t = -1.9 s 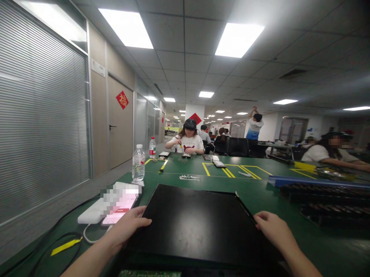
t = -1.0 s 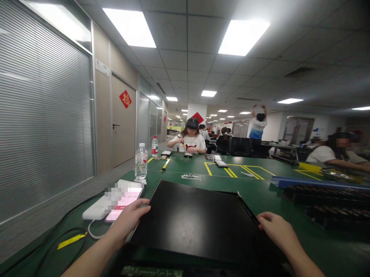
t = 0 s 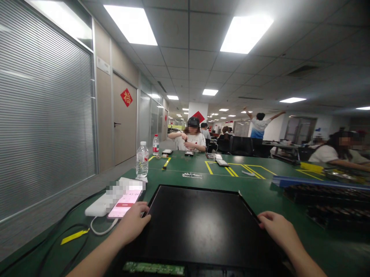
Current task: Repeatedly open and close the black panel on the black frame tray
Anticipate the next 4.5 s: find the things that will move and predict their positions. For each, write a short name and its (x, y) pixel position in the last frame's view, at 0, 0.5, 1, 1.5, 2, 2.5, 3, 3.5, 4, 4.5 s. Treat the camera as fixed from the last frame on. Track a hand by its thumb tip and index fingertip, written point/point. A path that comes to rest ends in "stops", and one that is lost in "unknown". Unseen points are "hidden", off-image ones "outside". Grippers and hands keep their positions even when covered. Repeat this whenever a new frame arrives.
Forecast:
black flat panel: (200, 223) (200, 223) (200, 223) (200, 223) (200, 223) (199, 224) (199, 222) (199, 219) (200, 217) (200, 215)
left hand: (150, 215)/(151, 214) (149, 215)/(152, 215) (150, 216)/(153, 216) (148, 217)/(151, 215) (146, 216)/(150, 203) (142, 217)/(147, 201) (147, 215)/(152, 198) (148, 206)/(147, 193) (152, 202)/(148, 194) (155, 200)/(155, 195)

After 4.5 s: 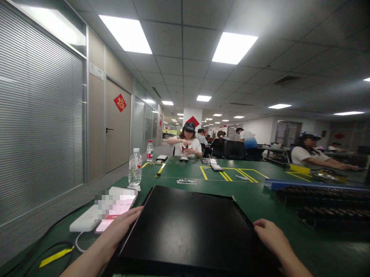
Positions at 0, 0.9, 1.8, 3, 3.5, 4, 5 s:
black flat panel: (193, 224) (193, 221) (194, 208) hidden hidden (271, 205) (267, 207)
left hand: (146, 211)/(147, 205) (148, 214)/(153, 200) (138, 201)/(142, 189) (146, 231)/(157, 221) (144, 235)/(154, 230) (142, 235)/(151, 229) (145, 237)/(153, 232)
right hand: (258, 227)/(254, 227) (255, 226)/(252, 221) (256, 212)/(251, 205) unknown

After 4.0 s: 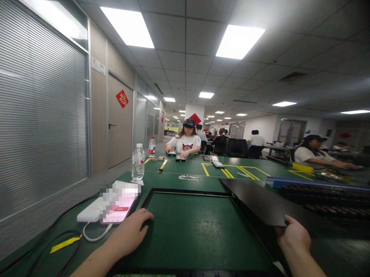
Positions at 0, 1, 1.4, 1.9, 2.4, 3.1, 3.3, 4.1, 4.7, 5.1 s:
black flat panel: (273, 202) (270, 203) (270, 204) (270, 204) (267, 200) (227, 201) (215, 202) (194, 203) (189, 208) (190, 210)
left hand: (147, 226)/(155, 221) (150, 228)/(157, 223) (150, 227)/(157, 223) (150, 227)/(157, 222) (150, 227)/(158, 221) (147, 197)/(148, 194) (141, 194)/(146, 193) (136, 199)/(140, 187) (140, 199)/(141, 188) (140, 201)/(141, 191)
right hand: (279, 216)/(287, 215) (275, 221)/(284, 221) (274, 220)/(282, 220) (269, 220)/(277, 218) (270, 213)/(277, 210) unknown

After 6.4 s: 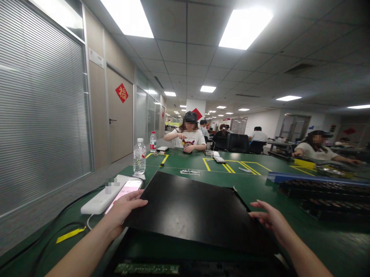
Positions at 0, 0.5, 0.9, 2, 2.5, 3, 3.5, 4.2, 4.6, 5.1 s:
black flat panel: (196, 209) (196, 210) (197, 212) (197, 216) stops
left hand: (149, 201)/(148, 191) (149, 203)/(149, 193) (151, 206)/(150, 196) (151, 205)/(147, 202) (151, 206)/(147, 203) (151, 206)/(147, 202) (149, 206)/(146, 202) (149, 206)/(146, 202) (150, 206)/(146, 202) (153, 208)/(152, 202)
right hand: (257, 201)/(251, 204) (258, 201)/(253, 205) (254, 203)/(252, 207) (257, 203)/(253, 202) (277, 207)/(270, 203) (266, 203)/(261, 205) (262, 201)/(256, 208) unknown

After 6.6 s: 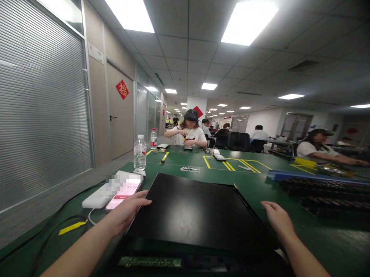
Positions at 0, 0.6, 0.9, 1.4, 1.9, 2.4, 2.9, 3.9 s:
left hand: (153, 202)/(155, 191) (154, 203)/(153, 193) (152, 203)/(153, 193) (151, 202)/(152, 193) (149, 208)/(152, 207) (150, 209)/(152, 207) (150, 213)/(151, 196) (131, 252)/(157, 212)
right hand: (264, 204)/(262, 205) (256, 206)/(251, 206) (253, 210)/(249, 208) (257, 216)/(249, 210) (257, 216)/(248, 210) (258, 217)/(247, 210) (257, 216)/(247, 211) (255, 216)/(247, 211)

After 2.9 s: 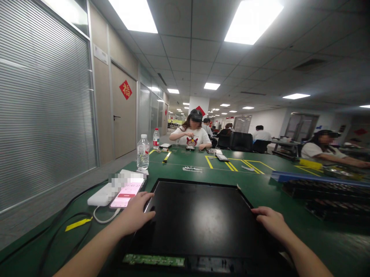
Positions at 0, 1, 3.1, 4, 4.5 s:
left hand: (153, 212)/(154, 195) (135, 251)/(161, 212) (148, 212)/(155, 199) (148, 206)/(157, 191) (149, 196)/(151, 185)

